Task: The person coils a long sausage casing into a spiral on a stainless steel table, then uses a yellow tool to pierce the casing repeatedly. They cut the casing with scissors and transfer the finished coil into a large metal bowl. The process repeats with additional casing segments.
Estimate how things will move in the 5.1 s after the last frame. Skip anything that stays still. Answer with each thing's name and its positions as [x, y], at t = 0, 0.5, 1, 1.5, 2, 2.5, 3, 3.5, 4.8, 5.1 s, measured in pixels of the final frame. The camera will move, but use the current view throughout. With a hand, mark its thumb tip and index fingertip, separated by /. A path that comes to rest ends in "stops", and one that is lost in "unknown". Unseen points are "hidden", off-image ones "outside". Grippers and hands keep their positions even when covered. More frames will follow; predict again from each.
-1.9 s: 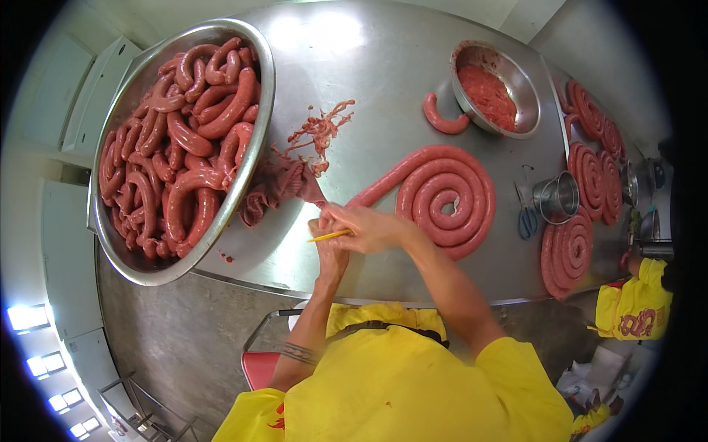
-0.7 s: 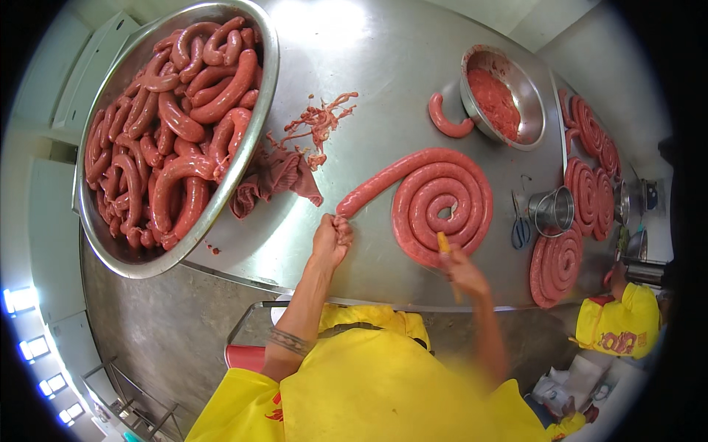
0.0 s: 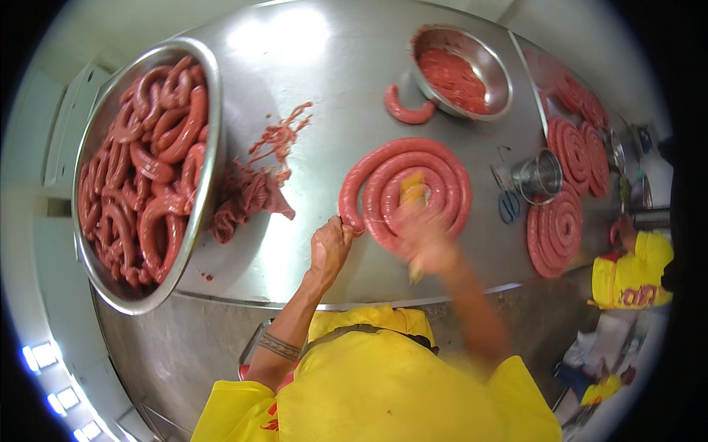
long coiled sausage: [407, 197] [403, 194] [399, 194] [405, 196] [408, 196] [408, 196] [411, 198] [389, 191] [390, 202] [393, 196]
yellow string needle: [415, 225] [469, 239] [469, 239] [469, 239] [469, 239] [469, 239] [491, 267] [443, 153] [373, 165] [467, 206]
blue-handled scissors: [506, 199] [506, 199] [502, 200] [423, 280] [472, 243] [511, 229] stops
left hand: [339, 224]/[333, 229] [328, 254]/[330, 263] [355, 222]/[331, 221] [365, 264]/[368, 267] [331, 277]/[328, 274] [271, 138]/[264, 134] [371, 178]/[358, 168] [389, 237]/[371, 235] [346, 240]/[363, 250] [332, 232]/[350, 241]
right hand: [408, 213]/[399, 225] [474, 211]/[474, 211] [498, 212]/[507, 204] [416, 287]/[424, 288] [461, 249]/[462, 253] [490, 238]/[506, 230] [474, 262]/[477, 257] [431, 157]/[431, 158] [364, 156]/[357, 163] [458, 203]/[445, 205]

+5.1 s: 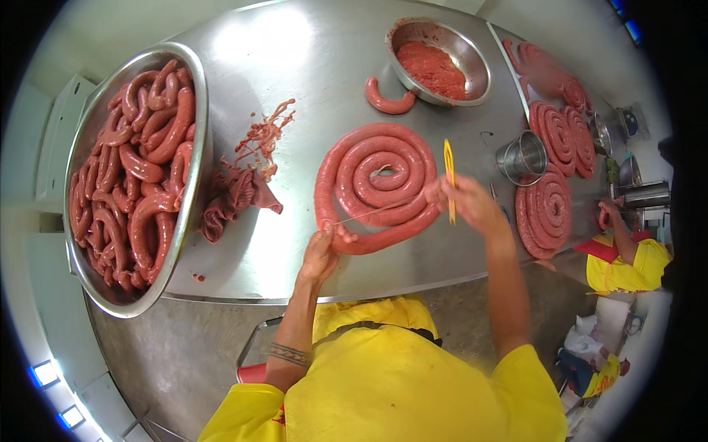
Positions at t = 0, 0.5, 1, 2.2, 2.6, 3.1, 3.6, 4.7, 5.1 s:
long coiled sausage: [378, 186] [375, 183] [373, 189] [370, 194] [367, 195] [367, 201] [348, 198] [330, 195] [337, 198]
yellow string needle: [450, 181] [359, 202] [513, 136] [430, 230] [256, 254] [507, 181] [399, 161] [536, 244] [549, 246]
left hand: [320, 223]/[338, 231] [311, 236]/[308, 232] [313, 233]/[314, 236] [286, 237]/[292, 239] [276, 250]/[280, 250] [310, 243]/[310, 249] [354, 275]/[362, 277] [387, 266]/[387, 273] [398, 274]/[399, 281]
right hand: [443, 186]/[431, 190] [357, 206]/[351, 195] [477, 127]/[459, 129] [439, 211]/[431, 210] [292, 246]/[277, 240] [520, 165]/[509, 171] [377, 170]/[387, 159] [515, 238]/[506, 238] [532, 244]/[523, 241]

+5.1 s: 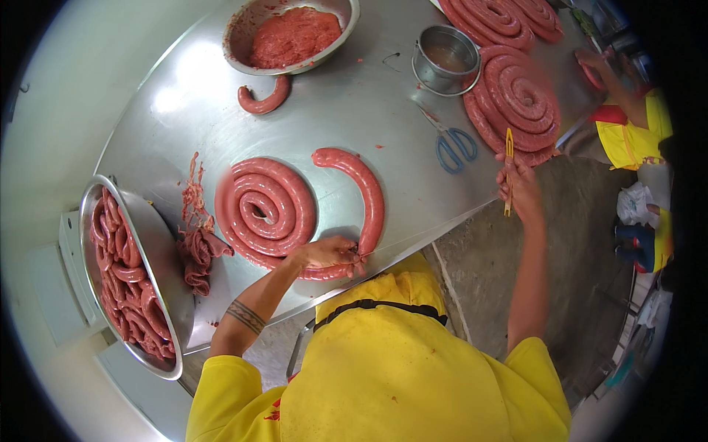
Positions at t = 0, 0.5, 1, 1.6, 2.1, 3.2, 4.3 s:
long coiled sausage: [272, 214] [294, 209] [299, 210] [297, 217] stops
yellow string needle: [509, 171] [556, 176] [442, 249] [434, 209] [575, 217] [489, 241] [508, 187]
left hand: [358, 259]/[365, 263] [402, 219]/[404, 228] [387, 211]/[390, 210] [399, 210]/[397, 216] [398, 204]/[399, 206] [377, 209]/[382, 211] [373, 255]/[371, 245]
right hand: [509, 158]/[499, 158] [561, 163]/[550, 161] [443, 250]/[441, 241] [426, 199]/[422, 205] [565, 215]/[559, 207] [482, 228]/[482, 222] [502, 177]/[499, 171]

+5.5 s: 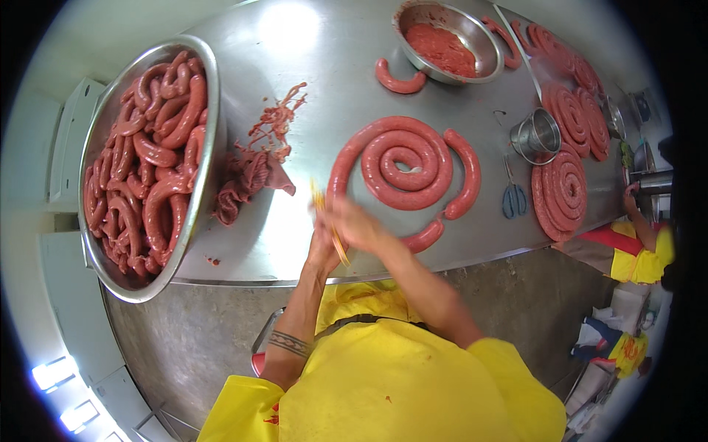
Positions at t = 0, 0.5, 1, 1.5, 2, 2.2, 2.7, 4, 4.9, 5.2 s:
long coiled sausage: [403, 173] [391, 177] [398, 176] [397, 184] [396, 179] [393, 177] [391, 182] [384, 191] [360, 192] [353, 193]
yellow string needle: [329, 222] [474, 199] [334, 188] [533, 128] [338, 195] [328, 180] [421, 206] [409, 130] [369, 119] [465, 80]
left hand: [328, 208]/[351, 210] [322, 201]/[335, 207] [320, 221]/[317, 215] [326, 216]/[326, 215] [310, 226]/[312, 219] [307, 215]/[308, 216] [307, 213]/[306, 210] [323, 232]/[328, 235] [406, 249]/[409, 247] [393, 241]/[386, 235]
right hand: [325, 212]/[319, 211] [461, 193]/[455, 186] [330, 200]/[327, 192] [562, 109]/[551, 114] [341, 201]/[333, 194] [330, 195]/[321, 187] [409, 192]/[405, 186] [392, 126]/[388, 130] [375, 128]/[375, 112] [464, 71]/[450, 70]

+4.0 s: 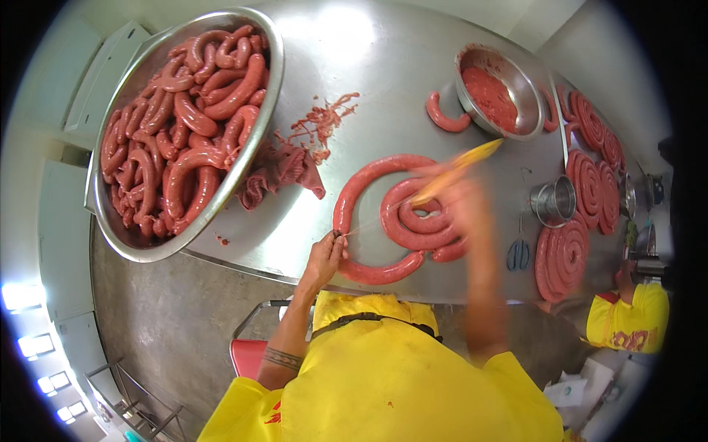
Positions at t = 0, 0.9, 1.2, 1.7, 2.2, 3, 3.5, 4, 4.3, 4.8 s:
long coiled sausage: [407, 217] [385, 212] [376, 211] [401, 219] [409, 225] [408, 224] [405, 226] [404, 228] [401, 226] [409, 227]
yellow string needle: [456, 172] [411, 145] [508, 136] [533, 346] [458, 229] [457, 241] [492, 327] [567, 269] [546, 322] [482, 240]
left hand: [341, 240]/[343, 245] [413, 276]/[414, 274] [402, 265]/[396, 258] [452, 267]/[455, 269] [448, 240]/[452, 235] [453, 253]/[455, 247] [457, 258]/[457, 261] [459, 267]/[457, 267] [458, 267]/[457, 270] [456, 255]/[456, 260]
right hand: [443, 165]/[437, 167] [414, 156]/[417, 140] [510, 128]/[498, 123] [532, 341]/[531, 335] [465, 249]/[463, 240] [470, 258]/[467, 247] [498, 311]/[495, 304] [557, 259]/[551, 255] [548, 317]/[544, 316] [488, 253]/[487, 243]

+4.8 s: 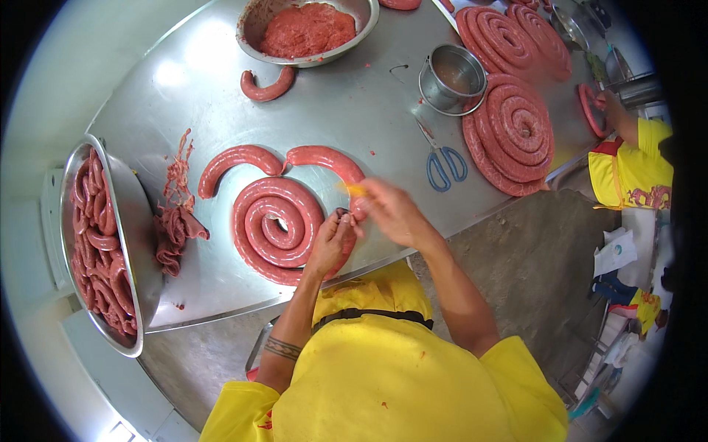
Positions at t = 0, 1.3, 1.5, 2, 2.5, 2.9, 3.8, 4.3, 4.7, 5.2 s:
long coiled sausage: [279, 222] [281, 227] [282, 226] [311, 190] [304, 191] [298, 196] [290, 201] [285, 202] [289, 203] [278, 208]
yellow string needle: [358, 191] [562, 196] [478, 225] [426, 261] [363, 288] [251, 271] [297, 216] [209, 280] [463, 49] [219, 247]
left hand: [352, 218]/[357, 221] [356, 256]/[357, 252] [281, 258]/[271, 246] [273, 205]/[285, 204] [264, 236]/[278, 232] [248, 237]/[266, 236] [249, 247]/[247, 240] [247, 250]/[252, 248] [250, 246]/[255, 248] [227, 265]/[226, 261]
right hand: [374, 201]/[369, 191] [559, 177]/[556, 177] [483, 214]/[479, 216] [418, 251]/[414, 257] [357, 291]/[360, 295] [248, 272]/[254, 280] [299, 227]/[295, 218] [209, 273]/[206, 265] [443, 41]/[439, 64] [229, 252]/[212, 245]

